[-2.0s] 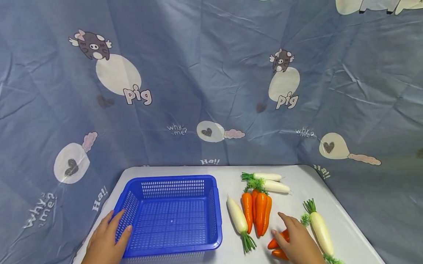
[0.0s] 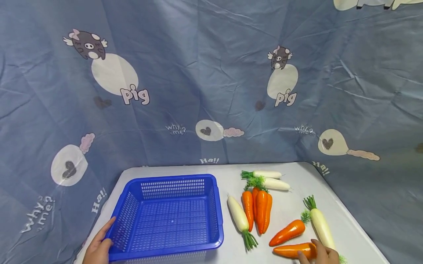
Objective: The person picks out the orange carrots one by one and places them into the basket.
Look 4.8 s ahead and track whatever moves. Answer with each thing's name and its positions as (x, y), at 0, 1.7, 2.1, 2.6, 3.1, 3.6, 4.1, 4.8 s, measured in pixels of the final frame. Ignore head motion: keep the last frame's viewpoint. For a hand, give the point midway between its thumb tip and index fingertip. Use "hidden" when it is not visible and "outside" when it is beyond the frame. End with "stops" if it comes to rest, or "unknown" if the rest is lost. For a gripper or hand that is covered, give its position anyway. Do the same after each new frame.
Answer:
orange toy carrot: (295, 251) hidden hidden (299, 247) (296, 244) (288, 241) (276, 233) (258, 223)

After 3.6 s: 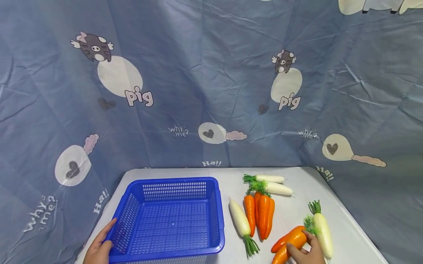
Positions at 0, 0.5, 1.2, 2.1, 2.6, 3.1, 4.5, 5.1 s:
orange toy carrot: (290, 247) (278, 240) (260, 228) (237, 225) (225, 226) (216, 228) (193, 219) (182, 217)
right hand: (289, 237) (278, 226) (260, 214) (234, 209) (222, 209) (213, 211) (190, 201) (178, 199)

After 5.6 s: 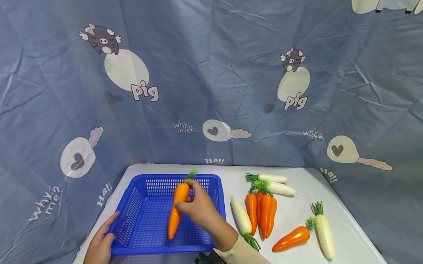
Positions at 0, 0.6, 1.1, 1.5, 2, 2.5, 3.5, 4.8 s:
orange toy carrot: (178, 210) (168, 210) (165, 205) (158, 206) (151, 207) (149, 212) (145, 222) (145, 222)
right hand: (174, 192) (165, 193) (161, 189) (154, 189) (147, 192) (145, 198) (147, 199) (167, 190)

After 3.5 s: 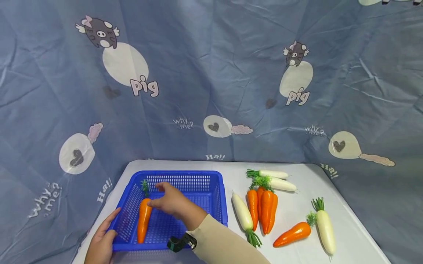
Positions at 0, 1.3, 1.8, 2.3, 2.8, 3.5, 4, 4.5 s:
right hand: (147, 196) (167, 188) (178, 190) (191, 191) (202, 188) (214, 194) (222, 196) (231, 197)

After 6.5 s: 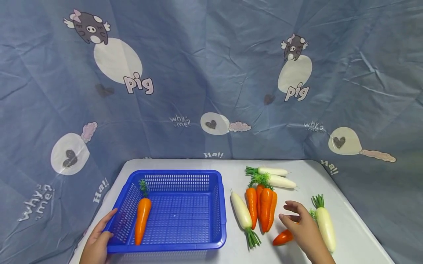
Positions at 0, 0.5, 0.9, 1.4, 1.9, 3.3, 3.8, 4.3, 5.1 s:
red-orange toy carrot: (287, 235) (287, 235) (287, 235) (287, 235) (294, 231) (291, 229) (291, 233) (290, 232) (283, 231)
right hand: (276, 208) (285, 213) (292, 217) (294, 223) (294, 226) (293, 222) (291, 224) (287, 221) (283, 221)

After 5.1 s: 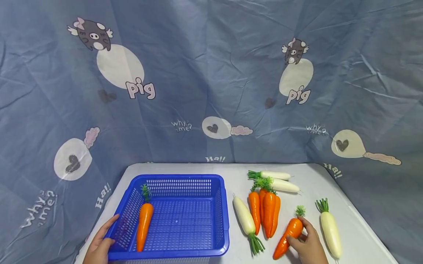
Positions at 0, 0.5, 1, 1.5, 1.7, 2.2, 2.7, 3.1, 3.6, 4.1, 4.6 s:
red-orange toy carrot: (289, 237) (286, 234) (281, 230) (272, 225) (268, 224) (260, 223) (253, 220) (245, 220) (235, 218) (224, 216) (217, 214)
right hand: (287, 226) (284, 222) (279, 217) (270, 212) (265, 211) (257, 208) (249, 206) (241, 204) (231, 202) (222, 200) (214, 198)

